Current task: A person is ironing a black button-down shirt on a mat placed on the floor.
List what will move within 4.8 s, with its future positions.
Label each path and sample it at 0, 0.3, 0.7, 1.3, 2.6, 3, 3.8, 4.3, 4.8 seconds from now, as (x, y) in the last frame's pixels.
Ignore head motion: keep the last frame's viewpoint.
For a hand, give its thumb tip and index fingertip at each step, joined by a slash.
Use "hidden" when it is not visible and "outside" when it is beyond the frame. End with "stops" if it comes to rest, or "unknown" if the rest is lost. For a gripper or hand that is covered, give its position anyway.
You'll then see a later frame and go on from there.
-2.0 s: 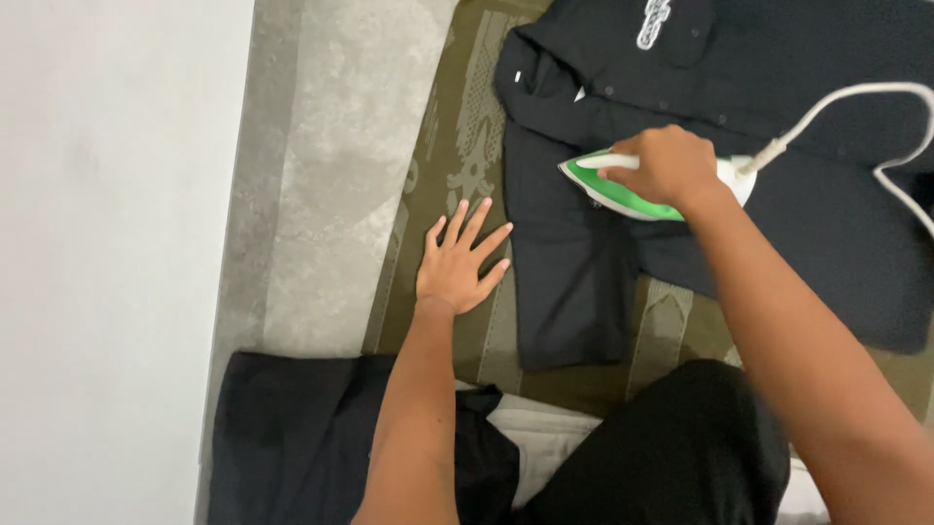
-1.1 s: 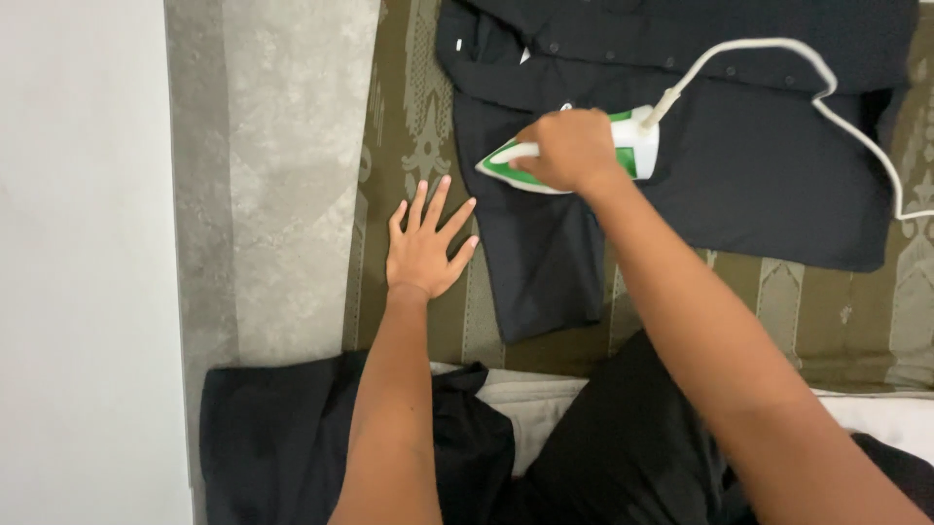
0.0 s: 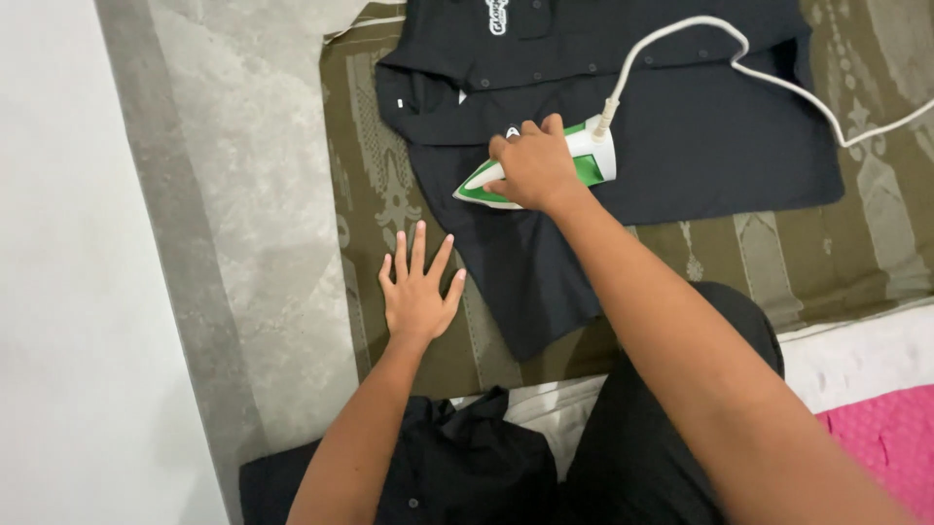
green and white clothes iron: (540, 169) (540, 173) (542, 177) (611, 146) (610, 152) (622, 155) (647, 173) (700, 165) (748, 157)
right hand: (492, 185)/(501, 161) (493, 187)/(505, 162) (506, 186)/(502, 166) (575, 143)/(567, 129) (552, 134)/(568, 118) (567, 148)/(573, 132) (597, 186)/(602, 165) (652, 172)/(657, 153) (708, 168)/(712, 146)

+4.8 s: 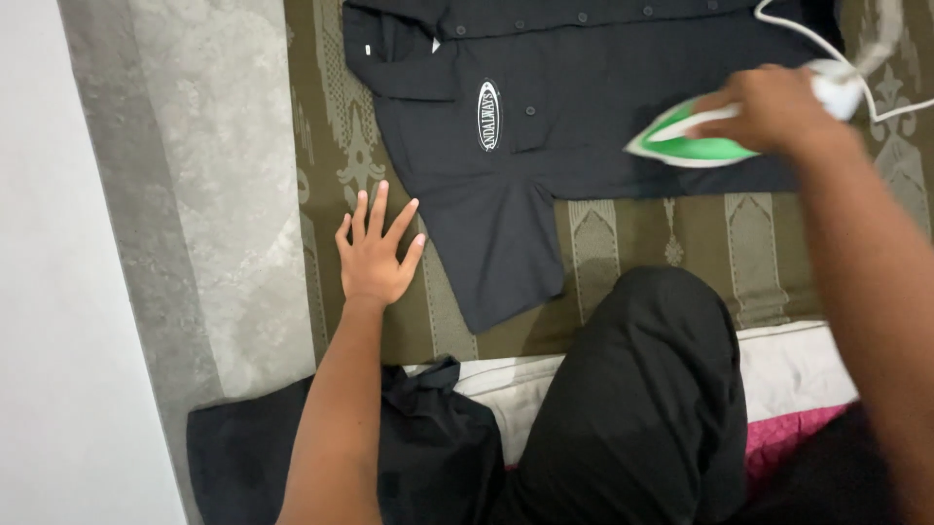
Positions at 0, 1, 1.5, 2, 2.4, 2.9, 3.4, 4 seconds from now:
green and white clothes iron: (737, 125) (779, 109) (696, 79) (700, 90) (789, 105) (774, 78) (712, 124) (786, 137)
right hand: (690, 136)/(702, 111) (719, 105)/(730, 87) (643, 32)/(666, 28) (647, 55)/(665, 52) (741, 54)/(764, 51) (725, 31)/(745, 34) (656, 108)/(666, 97) (732, 141)/(734, 122)

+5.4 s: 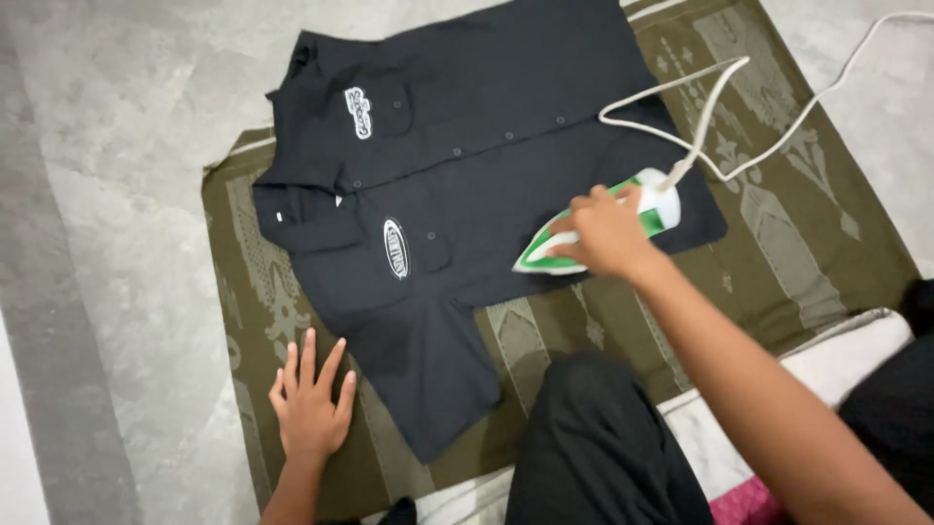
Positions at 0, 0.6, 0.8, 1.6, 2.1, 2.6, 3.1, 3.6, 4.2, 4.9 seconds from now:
green and white clothes iron: (601, 230) (577, 232) (636, 209) (567, 238) (549, 247) (622, 219) (637, 197) (574, 196) (686, 174) (681, 159)
right hand: (550, 255)/(553, 238) (530, 265)/(529, 244) (586, 239)/(590, 221) (517, 272)/(524, 253) (499, 280)/(503, 258) (572, 248)/(577, 229) (581, 198)/(591, 183) (513, 193)/(530, 186) (640, 131)/(672, 146) (664, 105)/(687, 116)

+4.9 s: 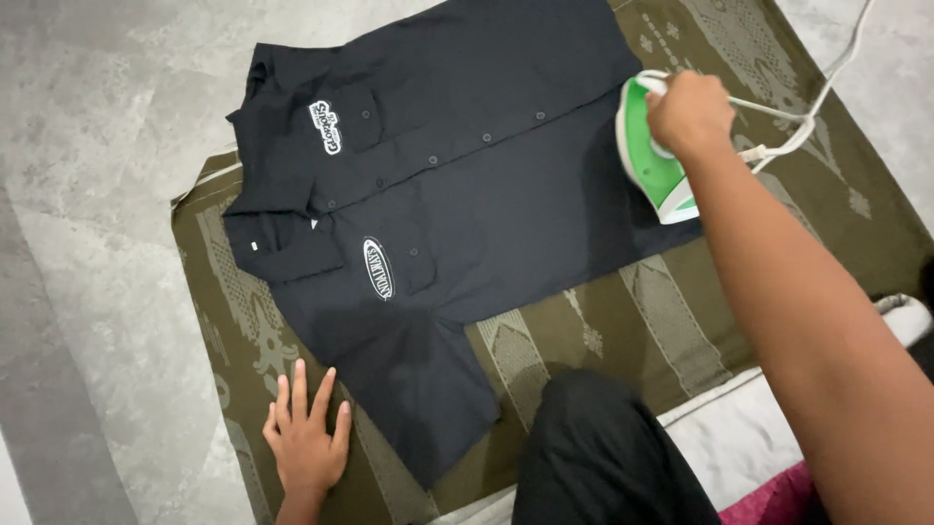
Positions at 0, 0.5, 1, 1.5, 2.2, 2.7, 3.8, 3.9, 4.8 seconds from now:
green and white clothes iron: (671, 152) (675, 175) (665, 171) (655, 197) (694, 199) (572, 239) (487, 231) (484, 222) (530, 204)
right hand: (650, 95)/(676, 105) (647, 126)/(659, 112) (635, 130)/(645, 113) (619, 201)/(602, 177) (656, 217)/(646, 200) (525, 258)/(523, 243) (433, 245)/(437, 229) (426, 227)/(437, 213) (475, 201)/(481, 193)

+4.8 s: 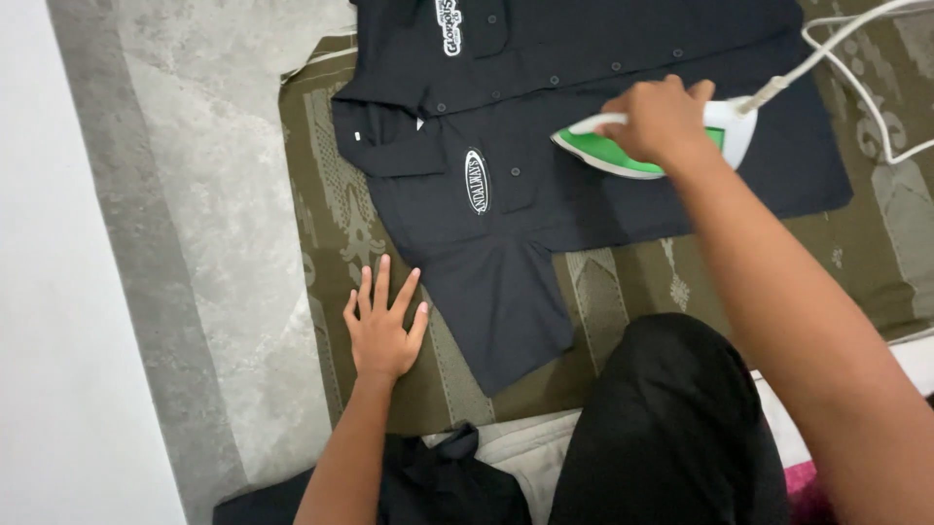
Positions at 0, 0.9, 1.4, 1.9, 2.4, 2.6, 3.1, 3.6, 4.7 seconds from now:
green and white clothes iron: (657, 141) (685, 175) (758, 168) (759, 150) (679, 119) (657, 112) (635, 135) (541, 139) (456, 166)
right hand: (599, 128)/(604, 122) (629, 192)/(633, 173) (705, 187)/(706, 166) (701, 124)/(710, 112) (617, 98)/(627, 92) (594, 84)/(609, 73) (564, 115)/(580, 109) (477, 119)/(495, 109) (392, 174)/(413, 165)

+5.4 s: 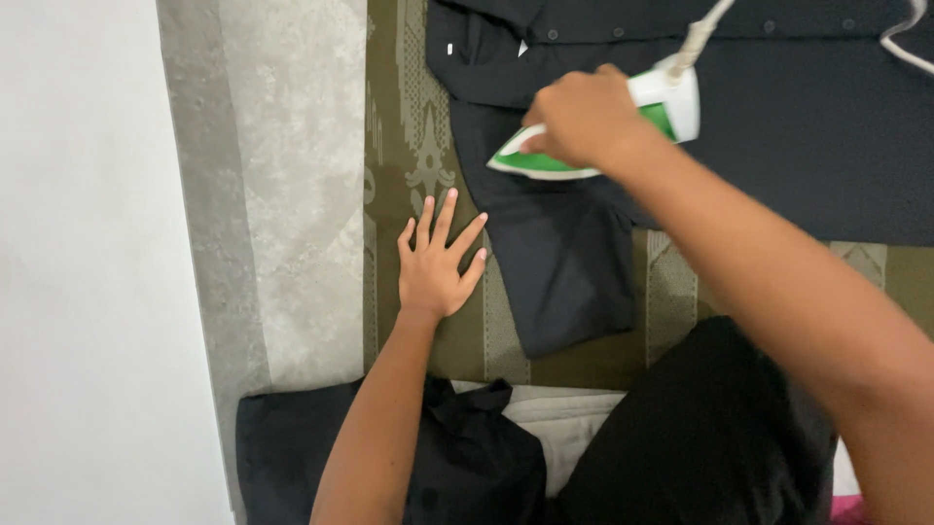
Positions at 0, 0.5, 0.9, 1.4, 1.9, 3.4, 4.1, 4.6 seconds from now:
green and white clothes iron: (598, 131) (597, 147) (668, 140) (604, 158) (590, 269) (547, 278) (560, 282) (548, 287)
left hand: (483, 250)/(485, 215) (483, 250)/(483, 215) (497, 264)/(484, 215) (527, 322)/(521, 280) (533, 359)/(514, 305) (531, 355)/(514, 309) (530, 358)/(508, 314) (528, 359)/(492, 307)
right hand: (521, 151)/(528, 125) (527, 169)/(533, 151) (594, 147)/(600, 125) (528, 168)/(541, 153) (540, 241)/(560, 223) (505, 244)/(516, 218) (516, 250)/(530, 223) (506, 253)/(522, 227)

